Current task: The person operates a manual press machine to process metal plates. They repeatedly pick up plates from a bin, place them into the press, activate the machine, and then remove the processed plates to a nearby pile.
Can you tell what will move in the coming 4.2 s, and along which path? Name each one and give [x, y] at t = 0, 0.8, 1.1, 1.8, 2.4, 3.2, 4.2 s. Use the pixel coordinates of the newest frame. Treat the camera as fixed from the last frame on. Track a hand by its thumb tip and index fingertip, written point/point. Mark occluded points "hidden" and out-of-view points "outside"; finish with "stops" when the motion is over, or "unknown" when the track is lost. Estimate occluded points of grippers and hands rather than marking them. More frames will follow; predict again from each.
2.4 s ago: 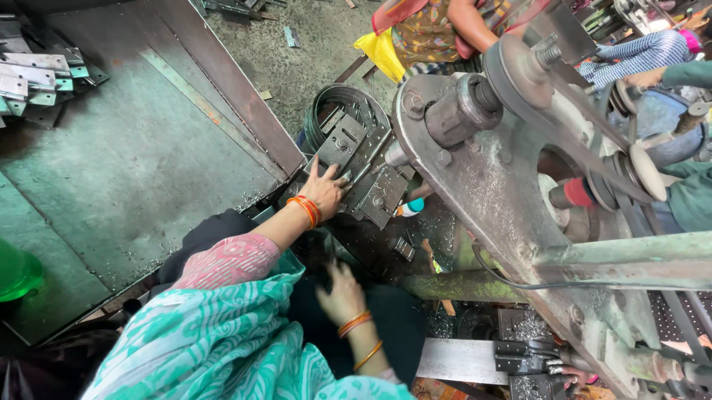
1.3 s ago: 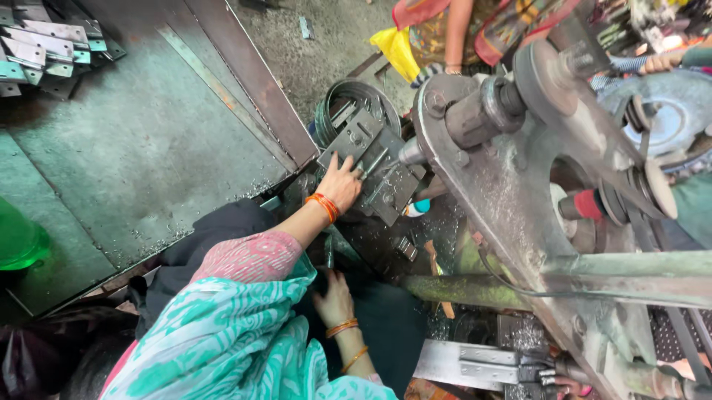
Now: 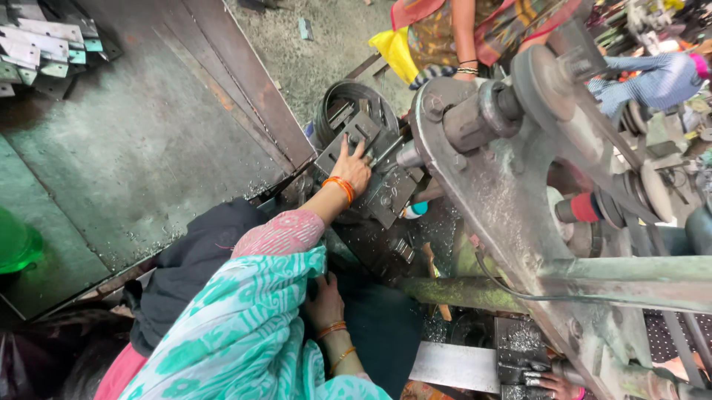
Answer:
steel hinge plate: [384, 153] [366, 184] [370, 206] [363, 179] [369, 174] [376, 159] [383, 149]
bent metal lever with black grip: [325, 267] [331, 246] [336, 242] [336, 242] [327, 256] [333, 244] [323, 255]
left hand: [365, 177]/[366, 169] [346, 208]/[350, 196] [351, 194]/[357, 180] [347, 211]/[347, 192] [347, 198]/[349, 189] [355, 184]/[353, 180] [366, 175]/[364, 168]
right hand: [304, 292]/[316, 271] [325, 262]/[336, 247] [375, 235]/[393, 218] [348, 226]/[357, 205] [307, 295]/[315, 271] [324, 277]/[335, 254] [302, 290]/[314, 269]

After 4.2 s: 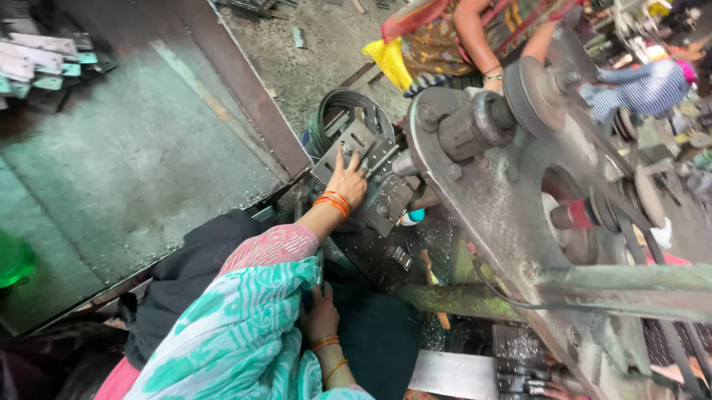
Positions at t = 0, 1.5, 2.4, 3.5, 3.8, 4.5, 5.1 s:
steel hinge plate: hidden [62, 147] [149, 187] [368, 184] [371, 177] [374, 176] [378, 174]
bent metal lever with black grip: [320, 267] [341, 243] [332, 237] [338, 248] [331, 248] [332, 251] [329, 260]
left hand: [365, 187]/[363, 180] [108, 122]/[107, 111] [189, 186]/[210, 172] [339, 222]/[340, 213] [344, 209]/[343, 204] [340, 211]/[344, 207] [349, 217]/[353, 195]
right hand: [299, 301]/[311, 280] [353, 282]/[356, 266] [333, 272]/[337, 259] [325, 277]/[334, 257] [318, 288]/[331, 264] [323, 287]/[333, 266] [316, 296]/[326, 271]

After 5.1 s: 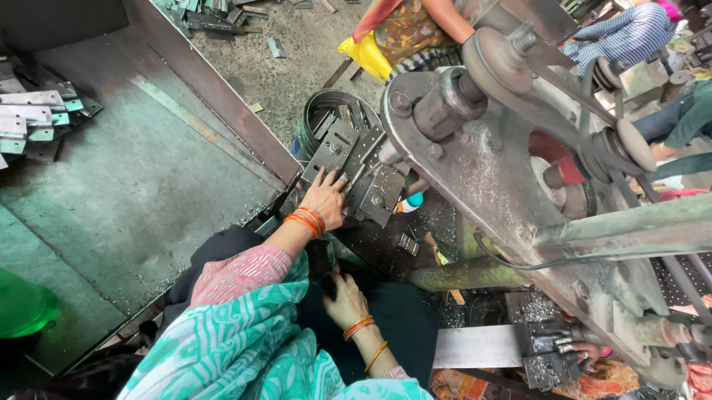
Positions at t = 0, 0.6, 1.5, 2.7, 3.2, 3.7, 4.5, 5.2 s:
steel hinge plate: [363, 164] [368, 160] [367, 158] [371, 161] [371, 150] [369, 152] [354, 187] [356, 195]
left hand: [343, 212]/[343, 190] [340, 209]/[344, 195] [345, 194]/[344, 189] [354, 195]/[354, 186] [353, 181]/[354, 175] [353, 186]/[352, 182] [349, 208]/[351, 197] [335, 191]/[338, 171]
right hand: [325, 295]/[331, 269] [318, 304]/[325, 281] [327, 295]/[337, 264] [322, 306]/[328, 284] [333, 289]/[340, 263] [329, 295]/[333, 274] [331, 270]/[342, 254] [363, 225]/[365, 214]

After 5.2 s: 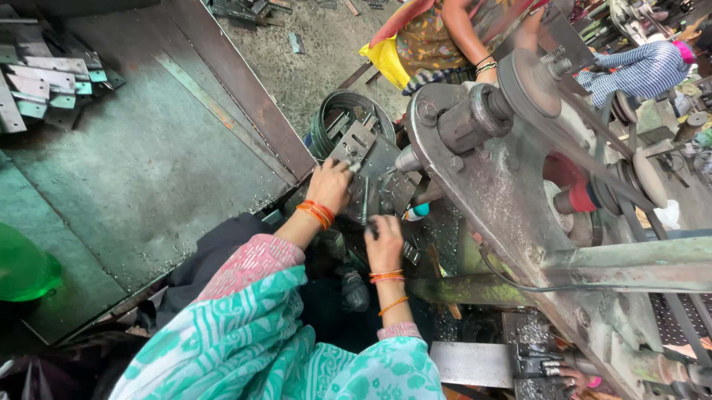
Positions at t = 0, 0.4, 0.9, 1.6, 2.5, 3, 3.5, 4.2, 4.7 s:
steel hinge plate: [365, 200] [362, 184] [367, 184] [370, 179] [376, 166] [378, 158] hidden hidden hidden
steel hinge plate: hidden hidden hidden hidden hidden hidden hidden [6, 113] [20, 121]
bent metal lever with black grip: [339, 250] [339, 250] [339, 249] [340, 252] [329, 268] [335, 262] [332, 249] [334, 240] [347, 239]
left hand: [344, 194]/[349, 174] [344, 215]/[346, 201] [345, 208]/[348, 200] [352, 203]/[349, 200] [360, 194]/[357, 191] [363, 188]/[362, 181] [353, 166]/[353, 158] [39, 141]/[17, 157] [39, 150]/[32, 157]
right hand: [369, 231]/[372, 220] [340, 265]/[353, 240] [336, 280]/[344, 260] [336, 284]/[345, 264] [314, 308]/[324, 282] [326, 300]/[333, 273] [341, 283]/[349, 264] [350, 273]/[356, 258] [369, 277]/[371, 261]

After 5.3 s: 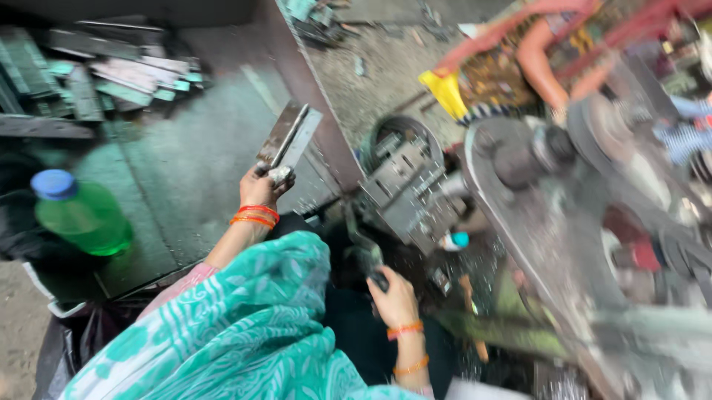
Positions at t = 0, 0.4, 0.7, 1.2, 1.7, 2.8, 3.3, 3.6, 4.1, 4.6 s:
steel hinge plate: [289, 137] [388, 214] [403, 211] [415, 194] [421, 185] [422, 188] [426, 184] [424, 182] [398, 208] [405, 221]
bent metal lever with black grip: [366, 247] [369, 267] [366, 259] [369, 261] [369, 263] [361, 276] [355, 283] [364, 271] [364, 261] [372, 257]
left hand: [281, 174]/[277, 165] [372, 235]/[369, 225] [361, 248]/[361, 232] [380, 223]/[383, 215] [388, 221]/[386, 214] [400, 215]/[398, 209] [406, 204]/[406, 196] [405, 206]/[404, 198] [375, 233]/[375, 223] [385, 204]/[386, 195]
right hand: [371, 280]/[377, 272] [368, 283]/[376, 271] [363, 283]/[372, 269] [358, 294]/[368, 274] [358, 298]/[374, 275] [341, 312]/[352, 292] [330, 312]/[348, 293] [346, 303]/[358, 281] [356, 288]/[366, 272] [415, 255]/[432, 241]

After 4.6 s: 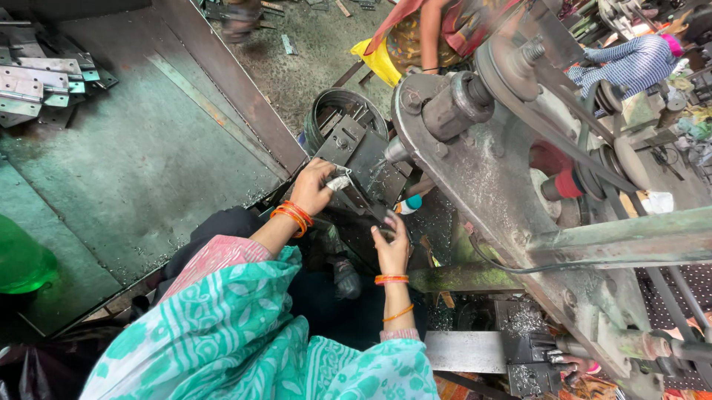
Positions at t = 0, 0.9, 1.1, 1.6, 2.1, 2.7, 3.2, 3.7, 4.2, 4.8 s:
steel hinge plate: [357, 198] [355, 177] [359, 178] [358, 177] [360, 166] [365, 165] [362, 162] [371, 154] hidden hidden
bent metal lever with black grip: [333, 239] [332, 236] [327, 255] [328, 247] [328, 242] [326, 253] [324, 251] [324, 261] [322, 237] [344, 242]
left hand: [334, 184]/[334, 176] [336, 212]/[342, 192] [339, 210]/[346, 191] [343, 197]/[344, 191] [343, 191]/[344, 188] [342, 194]/[345, 186] [341, 197]/[341, 190] [352, 181]/[353, 175] [228, 130]/[230, 124] [49, 132]/[17, 143]
right hand: [374, 229]/[387, 212] [331, 266]/[342, 241] [312, 298]/[323, 271] [320, 284]/[331, 263] [321, 277]/[331, 257] [314, 292]/[324, 267] [315, 289]/[322, 265] [303, 298]/[313, 277] [333, 269]/[340, 252] [361, 279]/[367, 264]

